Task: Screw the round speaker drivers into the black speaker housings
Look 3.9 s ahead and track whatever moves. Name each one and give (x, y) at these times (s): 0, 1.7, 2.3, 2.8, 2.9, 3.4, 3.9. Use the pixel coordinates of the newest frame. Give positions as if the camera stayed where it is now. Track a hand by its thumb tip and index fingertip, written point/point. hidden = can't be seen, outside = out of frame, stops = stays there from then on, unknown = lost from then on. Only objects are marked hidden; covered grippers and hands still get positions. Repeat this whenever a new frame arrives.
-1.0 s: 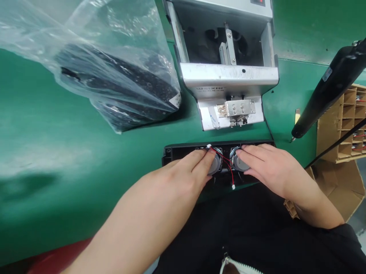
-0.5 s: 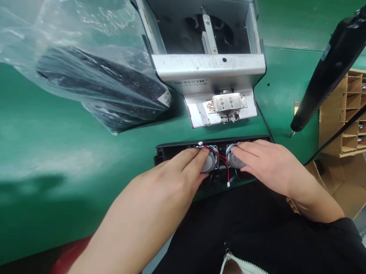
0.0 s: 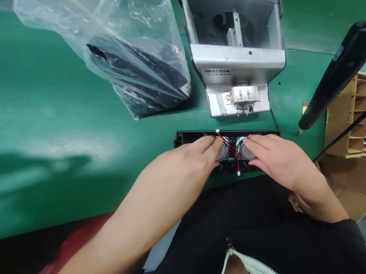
black electric screwdriver: (332, 78) (355, 97) outside outside outside outside hidden
black speaker housing with two round drivers: (229, 151) (221, 148) (221, 149) (219, 149) (218, 149) (221, 144) (229, 148)
left hand: (210, 157)/(222, 140) (243, 153)/(246, 143) (242, 151)/(244, 141) (245, 152)/(251, 142) (245, 153)/(250, 144) (245, 152)/(252, 142) (249, 154)/(251, 140)
right hand: (249, 159)/(242, 144) (334, 113)/(340, 86) outside/(360, 87) unknown

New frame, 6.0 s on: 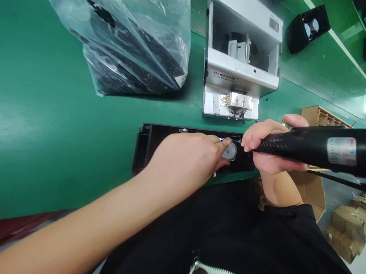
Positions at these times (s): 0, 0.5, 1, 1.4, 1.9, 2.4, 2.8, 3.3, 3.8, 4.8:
black electric screwdriver: hidden hidden (346, 77) hidden (314, 175) (301, 173) (303, 226) (322, 209) (304, 87) (237, 146)
black speaker housing with two round drivers: (197, 151) (203, 151) (205, 153) (202, 151) (194, 150) (194, 149) (199, 151) (204, 151) stops
left hand: (221, 158)/(224, 148) (223, 156)/(224, 150) (221, 161)/(228, 144) (222, 161)/(226, 146) (217, 157)/(220, 150) (218, 158)/(218, 152) (222, 158)/(225, 148) (221, 159)/(225, 150) (212, 177)/(224, 170) (212, 174)/(224, 169)

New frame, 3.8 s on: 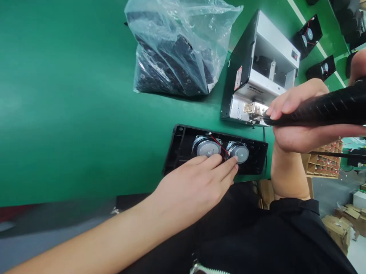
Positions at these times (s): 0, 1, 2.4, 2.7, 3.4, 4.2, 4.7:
black electric screwdriver: (327, 109) (289, 141) (344, 141) (335, 103) (313, 206) (287, 188) (293, 187)
left hand: (224, 174)/(234, 170) (224, 172)/(233, 169) (227, 172)/(232, 170) (218, 171)/(218, 172) (214, 172)/(218, 175) (213, 175)/(223, 171) (211, 174)/(223, 171)
right hand: (357, 128)/(271, 105) (311, 174)/(259, 114) outside (339, 119)/(270, 101) outside/(347, 178) (313, 233)/(251, 178) (317, 228)/(258, 178)

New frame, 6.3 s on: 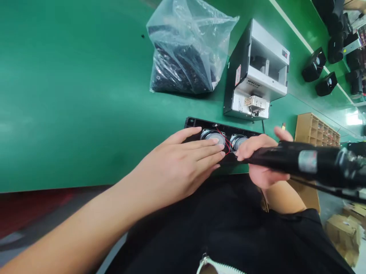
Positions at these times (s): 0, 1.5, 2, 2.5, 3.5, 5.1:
black electric screwdriver: (303, 161) (313, 88) (315, 87) (317, 86) (300, 87) (333, 95)
left hand: (213, 160)/(226, 158) (212, 141)/(215, 146) (208, 143)/(214, 146) (208, 143)/(214, 144) (209, 145)/(214, 147) unknown
right hand: (286, 188)/(281, 135) (333, 95)/(279, 45) unknown

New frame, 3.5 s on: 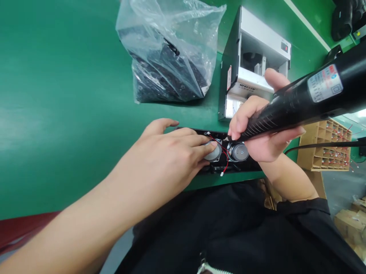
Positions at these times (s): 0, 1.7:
black electric screwdriver: (306, 99) (356, 112)
right hand: (331, 129)/(262, 72) outside/(325, 52)

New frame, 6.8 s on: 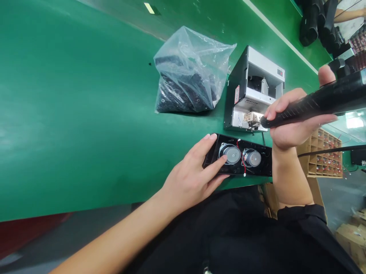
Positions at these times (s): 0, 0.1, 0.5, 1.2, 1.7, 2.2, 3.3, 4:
black electric screwdriver: (317, 103) (318, 103) (301, 138) (302, 165) (291, 136) (271, 117) (275, 122) (301, 129)
left hand: (221, 170)/(226, 159) (220, 169)/(226, 159) (224, 171)/(226, 160) (223, 160)/(226, 164) (232, 166)/(222, 129) (228, 179)/(214, 130) (229, 176)/(217, 130) (228, 175)/(214, 130)
right hand: (334, 110)/(320, 74) (334, 112)/(323, 73) outside/(313, 108) unknown

